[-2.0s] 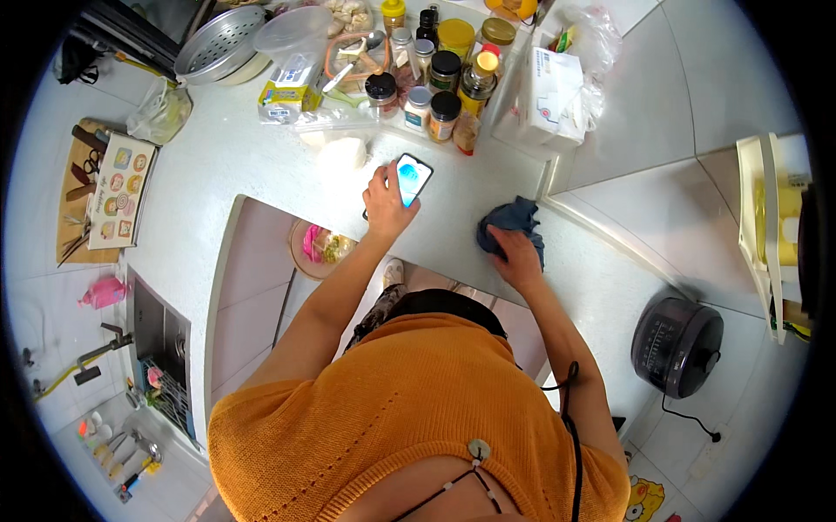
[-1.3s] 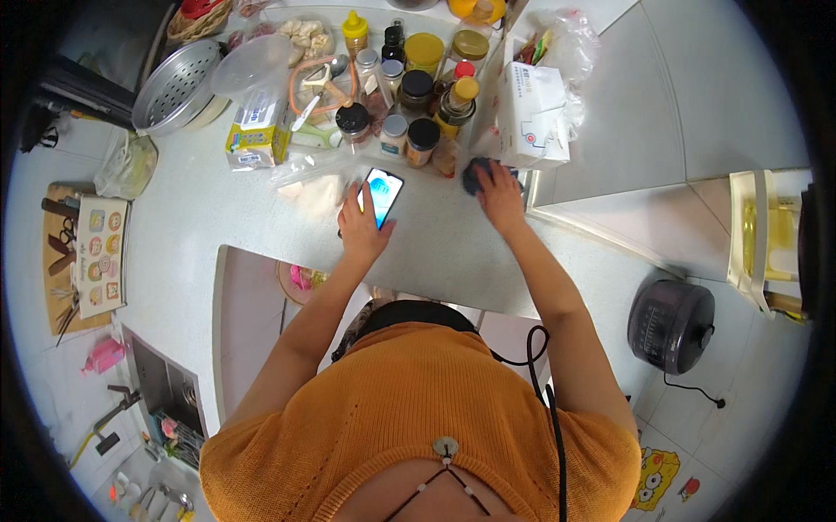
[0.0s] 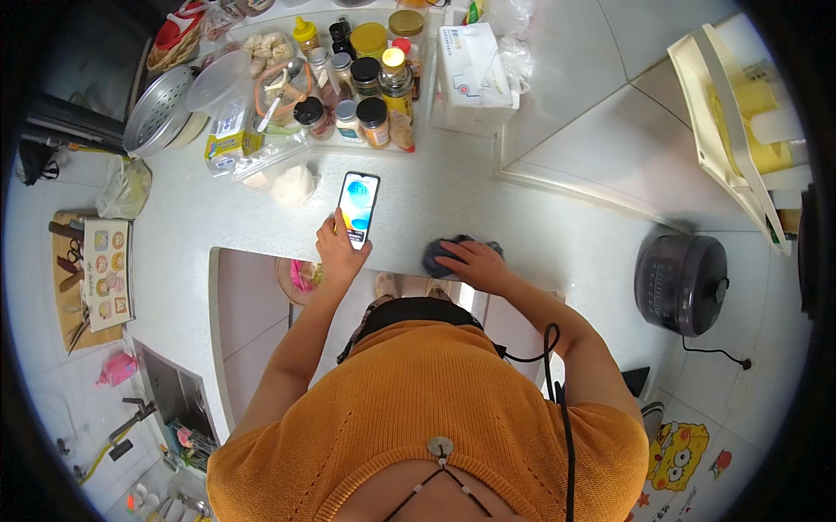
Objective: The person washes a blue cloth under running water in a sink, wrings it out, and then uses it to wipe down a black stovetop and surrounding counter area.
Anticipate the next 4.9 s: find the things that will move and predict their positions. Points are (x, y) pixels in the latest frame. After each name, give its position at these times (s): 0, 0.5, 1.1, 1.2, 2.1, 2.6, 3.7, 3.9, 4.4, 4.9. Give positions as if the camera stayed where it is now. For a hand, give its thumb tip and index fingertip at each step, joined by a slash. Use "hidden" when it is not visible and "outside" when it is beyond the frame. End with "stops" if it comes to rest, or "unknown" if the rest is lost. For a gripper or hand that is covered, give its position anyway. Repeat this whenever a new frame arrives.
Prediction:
blue cloth: (452, 256) (501, 212) (596, 224) (582, 231) (420, 248) (518, 246) (612, 273) (603, 318) (532, 407) (539, 466)
smartphone: (357, 209) (433, 192) (455, 167) stops
left hand: (365, 244)/(338, 209) (431, 228)/(411, 185) (459, 202)/(434, 166) (452, 213)/(430, 177) (337, 264)/(334, 240) (368, 258)/(374, 240) (516, 279)/(526, 275) (540, 292)/(548, 292) (523, 312)/(528, 314) (509, 316)/(513, 317)
right hand: (458, 269)/(442, 256) (503, 238)/(502, 209) (589, 240)/(605, 219) (571, 249)/(592, 227) (434, 266)/(418, 249) (515, 266)/(521, 246) (603, 289)/(610, 270) (586, 331)/(598, 313) (510, 424)/(528, 410) (529, 471)/(544, 474)

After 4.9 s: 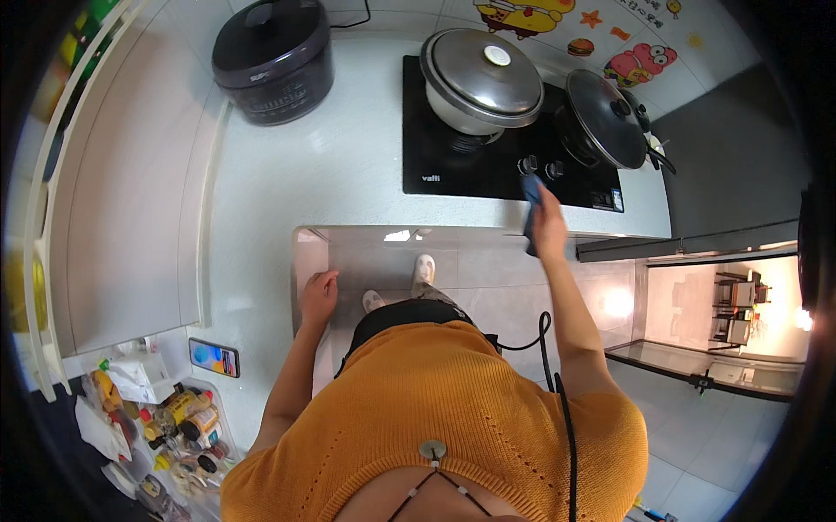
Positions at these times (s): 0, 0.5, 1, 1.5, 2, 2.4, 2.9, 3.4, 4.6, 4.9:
blue cloth: (532, 196) (434, 158) (431, 158) (420, 168) (534, 193) (562, 193) (605, 191) (615, 181) (568, 177) (530, 205)
left hand: (333, 281)/(336, 274) (367, 244)/(368, 229) (368, 250)/(370, 241) (374, 235)/(377, 224) (407, 223)/(411, 213) (444, 210)/(446, 201) (487, 206)/(490, 200) (497, 208)/(501, 202) (470, 205)/(474, 200) (455, 206)/(460, 199)
right hand: (539, 208)/(542, 187) (434, 188)/(423, 166) (429, 190)/(423, 164) (423, 197)/(413, 181) (536, 219)/(530, 198) (556, 221)/(556, 198) (605, 211)/(604, 191) (600, 189)/(603, 173) (576, 203)/(568, 181) (546, 223)/(533, 212)

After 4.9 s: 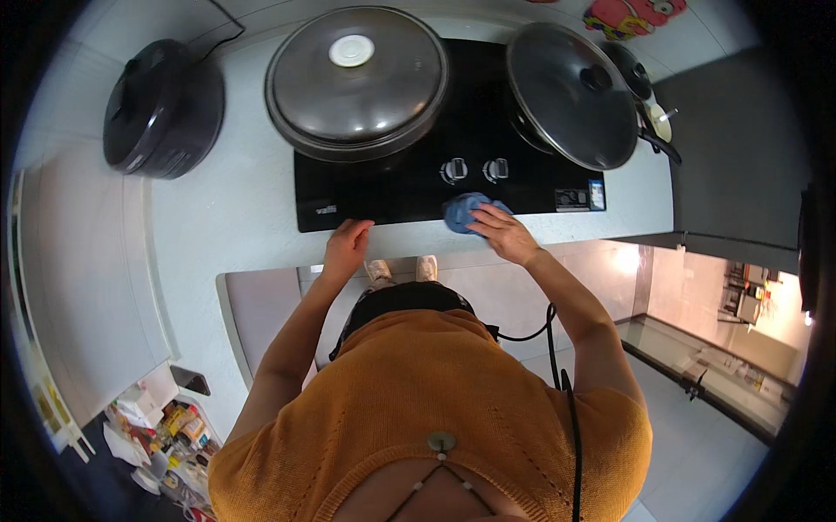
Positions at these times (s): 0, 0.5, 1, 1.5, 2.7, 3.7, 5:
blue cloth: (469, 213) (321, 194) (315, 178) (478, 196) (467, 62) (417, 175) (585, 173)
left hand: (366, 231)/(371, 222) (306, 259)/(308, 249) (298, 253)/(300, 244) (342, 233)/(346, 224) (371, 213)/(377, 205) (361, 224)/(367, 217) (542, 220)/(547, 217)
right hand: (491, 234)/(472, 223) (336, 216)/(318, 207) (330, 205)/(311, 189) (493, 228)/(478, 203) (457, 80)/(466, 62) (427, 196)/(418, 193) (589, 196)/(582, 181)

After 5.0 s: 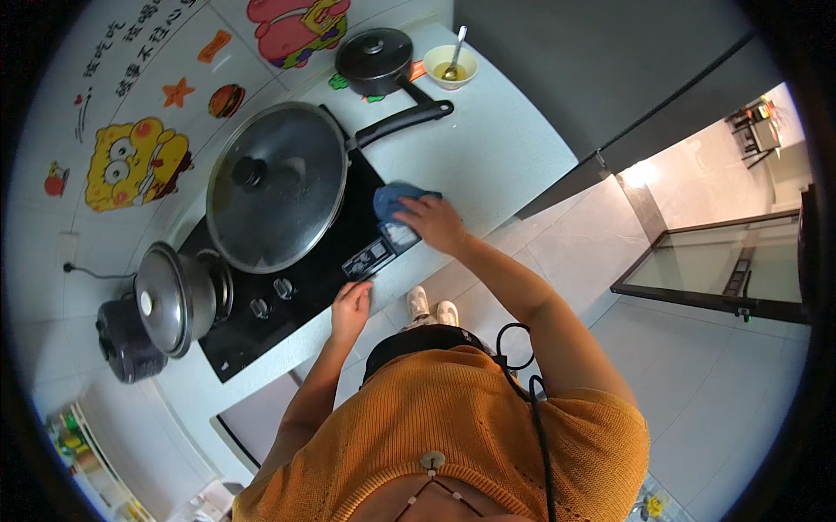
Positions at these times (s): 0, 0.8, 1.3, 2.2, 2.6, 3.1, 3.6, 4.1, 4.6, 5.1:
blue cloth: (398, 201) (470, 175) (539, 165) (296, 329) (278, 341) (234, 385) (257, 472) (278, 487) outside outside
left hand: (364, 291)/(369, 284) (420, 242)/(425, 235) (443, 272)/(442, 263) (438, 469)/(432, 468) (394, 456)/(387, 454) (369, 476)/(364, 476) (400, 482)/(395, 483) (381, 513)/(377, 514) outside outside
right hand: (420, 219)/(402, 212) (492, 192)/(478, 186) (546, 193)/(535, 178) (322, 329)/(314, 332) (301, 341)/(296, 345) (248, 375)/(244, 384) (261, 457)/(262, 475) (279, 478)/(287, 485) outside outside

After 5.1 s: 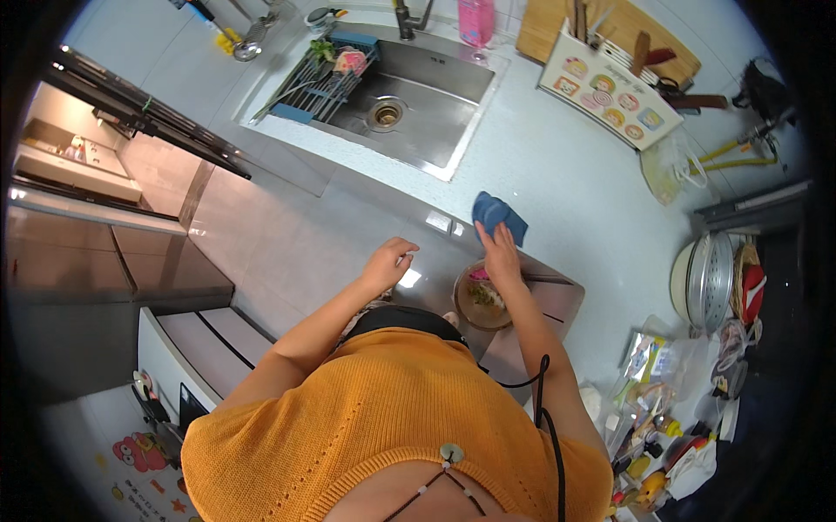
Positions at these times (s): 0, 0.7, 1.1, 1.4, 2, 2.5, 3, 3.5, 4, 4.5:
blue cloth: (498, 217) (358, 150) (469, 197) (495, 159) (461, 66) (427, 52) (464, 43) (399, 34) (396, 34) (455, 51)
left hand: (408, 256)/(416, 248) (318, 174)/(324, 167) (318, 164)/(325, 160) (327, 151)/(335, 147) (336, 134)/(342, 129) (331, 130)/(338, 124) (324, 127)/(331, 121) (303, 117)/(308, 110) (292, 114)/(298, 108) (284, 122)/(290, 116)
right hand: (494, 247)/(481, 223) (366, 175)/(351, 154) (457, 225)/(457, 199) (479, 180)/(485, 155) (465, 80)/(456, 66) (442, 64)/(434, 52) (461, 59)/(459, 42) (406, 46)/(399, 33) (391, 45)/(390, 38) (449, 58)/(454, 47)

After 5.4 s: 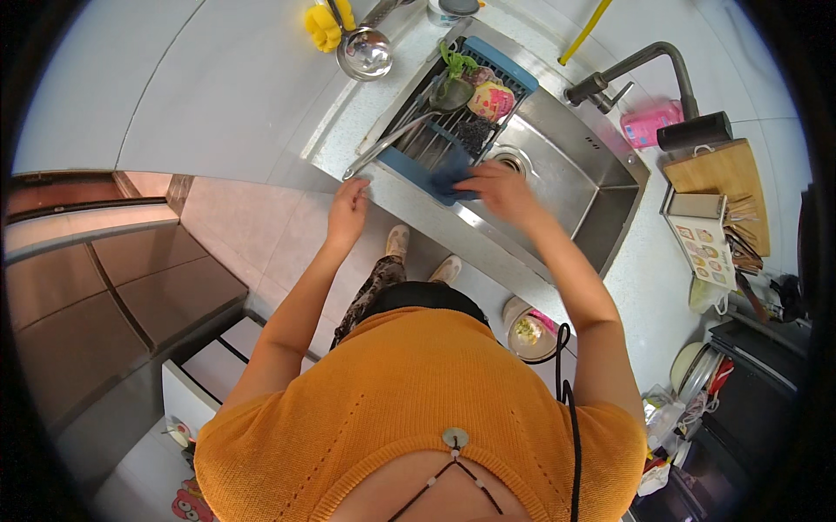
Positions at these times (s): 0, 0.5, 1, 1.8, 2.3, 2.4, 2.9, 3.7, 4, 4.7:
blue cloth: (452, 176) (496, 246) (612, 266) (634, 226) (744, 93) (739, 76) (665, 120) (557, 158) (557, 152) (574, 167)
gray faucet lever: (620, 94) (620, 94) (620, 94) (620, 94) (620, 94) (620, 94) (613, 97) (604, 102) (614, 110) (616, 110)
left hand: (364, 195)/(369, 184) (395, 206)/(401, 194) (479, 207)/(488, 199) (595, 220)/(605, 201) (705, 47)/(714, 38) (702, 28)/(710, 19) (632, 62)/(639, 47) (568, 126)/(570, 125) (568, 130)/(571, 129) (587, 147)/(587, 142)
right hand: (488, 194)/(461, 187) (511, 271)/(495, 266) (634, 262)/(626, 255) (679, 241)/(676, 239) (778, 161)/(775, 136) (777, 138)/(773, 114) (707, 185)/(705, 169) (606, 107)/(604, 95) (613, 130)/(610, 113) (577, 181)/(587, 160)

